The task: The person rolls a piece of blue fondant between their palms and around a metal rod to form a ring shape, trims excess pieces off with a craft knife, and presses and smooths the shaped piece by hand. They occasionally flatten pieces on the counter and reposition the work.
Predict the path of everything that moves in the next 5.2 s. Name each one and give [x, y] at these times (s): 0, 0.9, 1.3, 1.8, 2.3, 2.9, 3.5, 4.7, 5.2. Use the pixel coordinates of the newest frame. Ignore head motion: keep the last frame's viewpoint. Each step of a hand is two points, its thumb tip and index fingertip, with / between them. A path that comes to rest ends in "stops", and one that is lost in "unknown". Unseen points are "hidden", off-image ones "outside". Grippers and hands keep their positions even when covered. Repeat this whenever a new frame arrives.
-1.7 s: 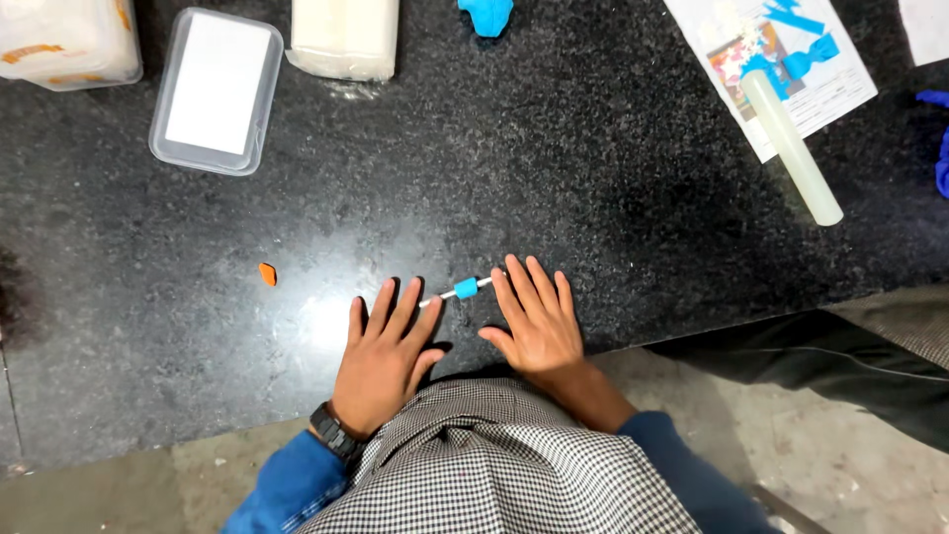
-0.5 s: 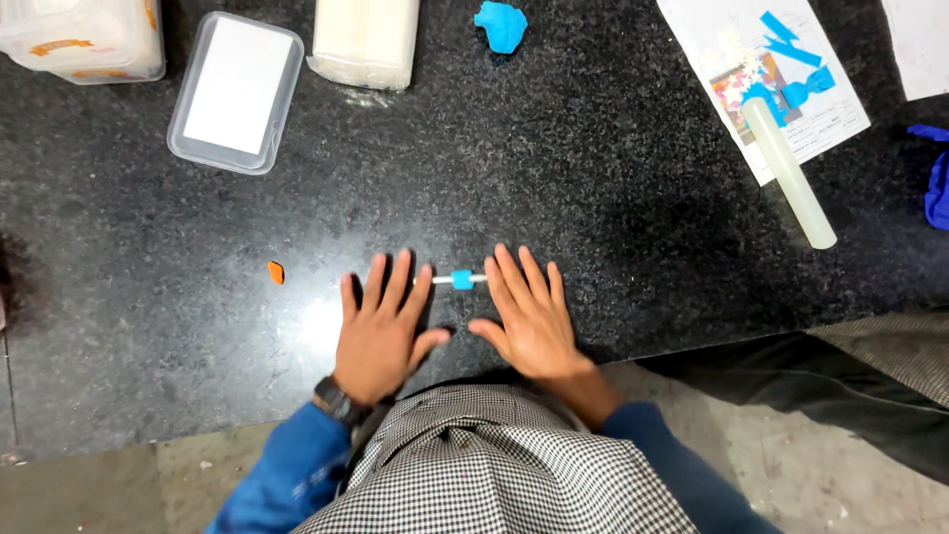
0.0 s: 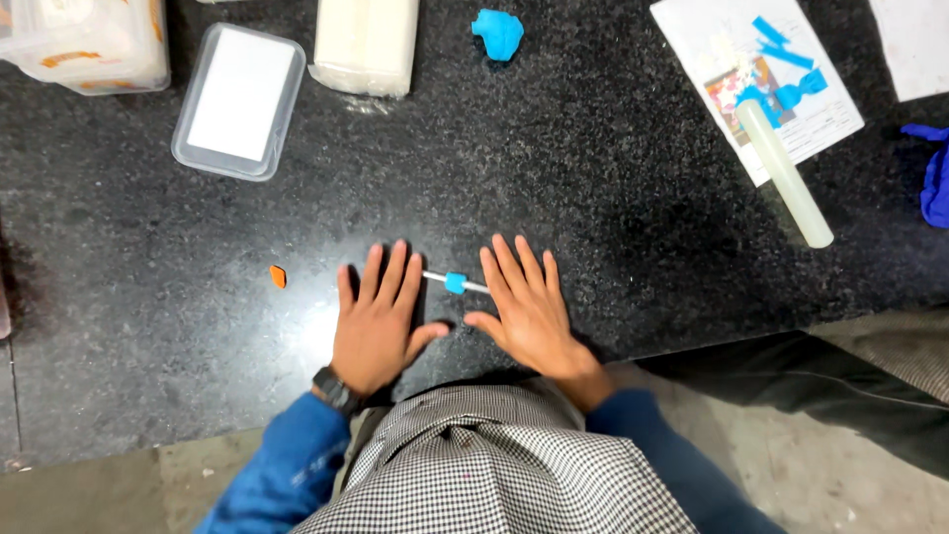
flat blue fondant piece: [455, 282] [467, 302] [463, 287] [455, 292] [446, 282] [423, 246] [414, 221] [428, 198] [426, 195]
metal craft knife: [470, 286] [487, 302] [482, 286] [483, 288] [474, 275] [527, 223] [526, 208] [516, 195] [516, 195]
left hand: [459, 323]/[422, 243] [462, 317]/[464, 288] [452, 292]/[460, 273] [443, 292]/[450, 280] [451, 301]/[453, 268] [427, 264]/[430, 231] [416, 237]/[414, 211] [418, 206]/[424, 186] [407, 193]/[417, 181]
right hand: [457, 315]/[477, 239] [489, 307]/[491, 302] [485, 289]/[487, 286] [477, 294]/[478, 285] [470, 283]/[472, 271] [560, 210]/[553, 204] [486, 210]/[487, 192] [439, 209]/[437, 192] [442, 195]/[438, 180]

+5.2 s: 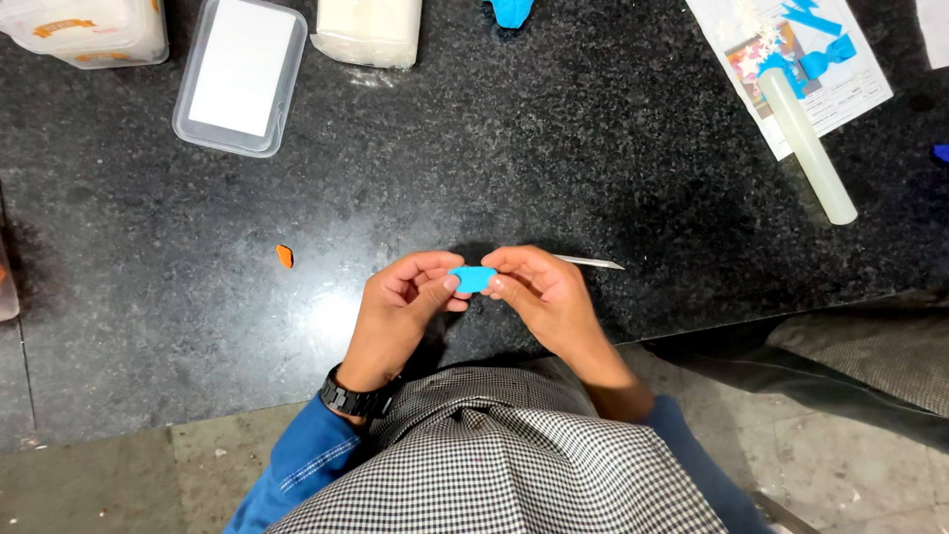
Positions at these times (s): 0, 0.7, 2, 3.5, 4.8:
flat blue fondant piece: [473, 279] [512, 412] [493, 338] [467, 267] [476, 261]
metal craft knife: [578, 260] [578, 260] [578, 260] [505, 276] [521, 270]
left hand: [453, 280]/[462, 261] [455, 398]/[465, 369] [483, 361]/[485, 319] [461, 275]/[461, 244] [485, 283]/[471, 246]
right hand: [492, 280]/[485, 260] [561, 395]/[553, 371] [527, 350]/[525, 315] [525, 293]/[518, 275] [543, 289]/[532, 269]

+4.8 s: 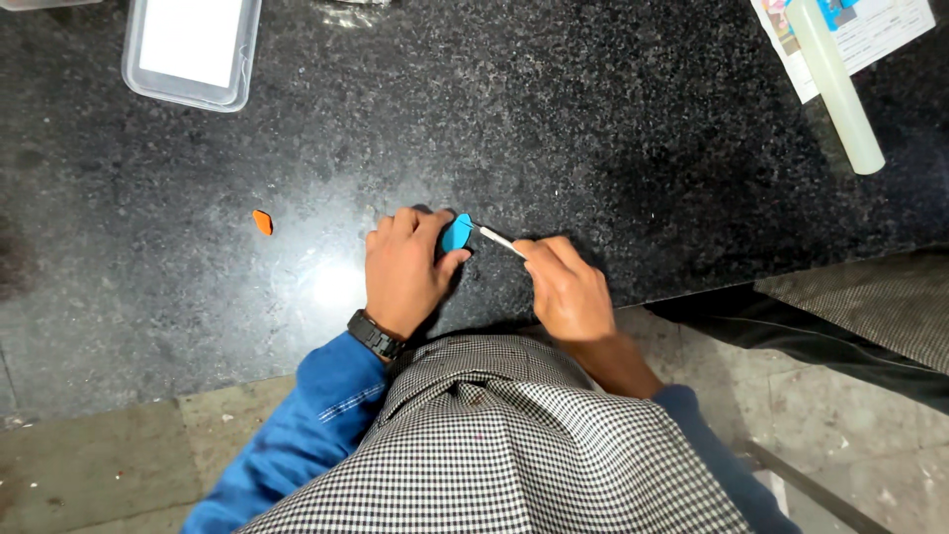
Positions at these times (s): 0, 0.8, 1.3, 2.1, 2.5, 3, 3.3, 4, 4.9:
flat blue fondant piece: [457, 233] [444, 223] [445, 221] hidden hidden [392, 206] [392, 206] [398, 236] [405, 248]
metal craft knife: [506, 243] [511, 236] [478, 236] hidden hidden hidden [518, 305] [455, 244] [431, 272]
triangular blue fondant scrap: hidden [453, 212] [453, 212] [453, 212] [453, 212] [453, 212] [453, 212] [456, 211] [424, 257]
left hand: [466, 257]/[450, 216] [431, 238]/[422, 207] [444, 255]/[431, 216] unknown
right hand: [530, 265]/[518, 243] [527, 255]/[520, 232] [504, 274]/[490, 239] unknown

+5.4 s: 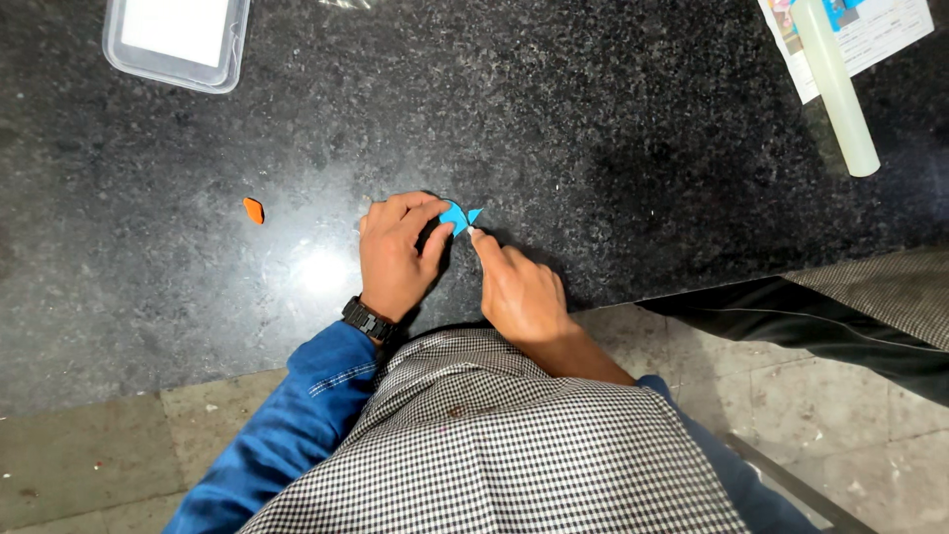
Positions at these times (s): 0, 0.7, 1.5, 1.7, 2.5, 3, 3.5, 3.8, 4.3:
flat blue fondant piece: [454, 218] [433, 186] [438, 203] [439, 205] [444, 216] stops
metal craft knife: [474, 234] [515, 247] [483, 209] [481, 211] [482, 219] [483, 239] [492, 258] [511, 234] [471, 235]
left hand: [451, 227]/[446, 206] [403, 205]/[390, 165] [434, 218]/[436, 175] [428, 216]/[437, 183] [431, 223]/[442, 197] [447, 207]/[443, 196] [435, 274]/[433, 264] [439, 243]/[436, 207] [445, 240]/[438, 208]
right hand: [490, 266]/[478, 236] [526, 260]/[521, 242] [502, 214]/[487, 203] [502, 216]/[486, 204] [501, 223]/[485, 214] [498, 237]/[485, 233] [509, 263]/[500, 248] [522, 254]/[522, 243] [488, 267]/[480, 234]

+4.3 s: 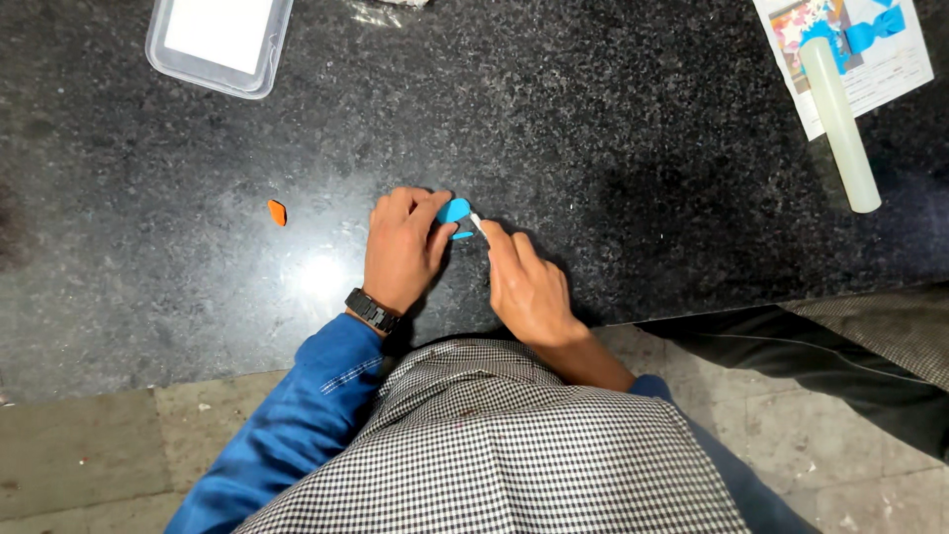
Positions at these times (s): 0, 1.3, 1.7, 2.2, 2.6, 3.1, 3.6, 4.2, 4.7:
flat blue fondant piece: [454, 209] [459, 218] [480, 202] [481, 200] [480, 201] [480, 203] [474, 215] [477, 223] [478, 228]
metal craft knife: [479, 224] [480, 231] [501, 232] [501, 224] [493, 211] [492, 216] [510, 236] [493, 229] [492, 232]
left hand: [453, 228]/[448, 195] [458, 233]/[453, 204] [460, 229]/[456, 187] [473, 217]/[476, 186] [481, 213]/[477, 185] [481, 213]/[476, 188] [478, 228]/[463, 207] [470, 241]/[470, 208] [468, 244]/[472, 214]
right hand: [494, 257]/[488, 223] [497, 269]/[487, 232] [508, 260]/[510, 227] [506, 251]/[508, 218] [505, 243]/[503, 210] [505, 251]/[502, 218] [519, 268]/[520, 233] [504, 263]/[506, 229] [505, 267]/[501, 232]

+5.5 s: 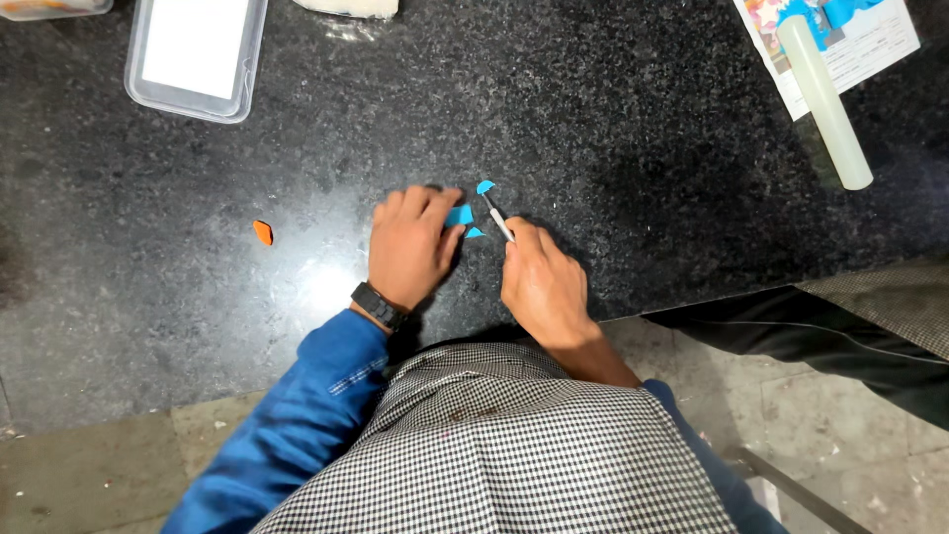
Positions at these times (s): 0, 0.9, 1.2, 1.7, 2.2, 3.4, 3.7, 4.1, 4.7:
metal craft knife: [501, 224] [465, 223] [465, 222] [466, 222] [465, 224] [472, 230] [473, 236] [470, 239] [464, 241]
left hand: [461, 231]/[457, 191] [451, 238]/[442, 206] [449, 247]/[445, 212] [451, 252]/[453, 217] [452, 254]/[455, 219] [455, 260]/[454, 226] [453, 258]/[450, 224] [447, 258]/[444, 224] [438, 260]/[436, 227]
right hand: [509, 249]/[511, 222] [481, 268]/[476, 224] [481, 267]/[476, 224] [481, 268]/[476, 225] [480, 267]/[475, 227] [486, 278]/[483, 230] [488, 285]/[482, 239] [483, 286]/[480, 241] [474, 291]/[469, 249]

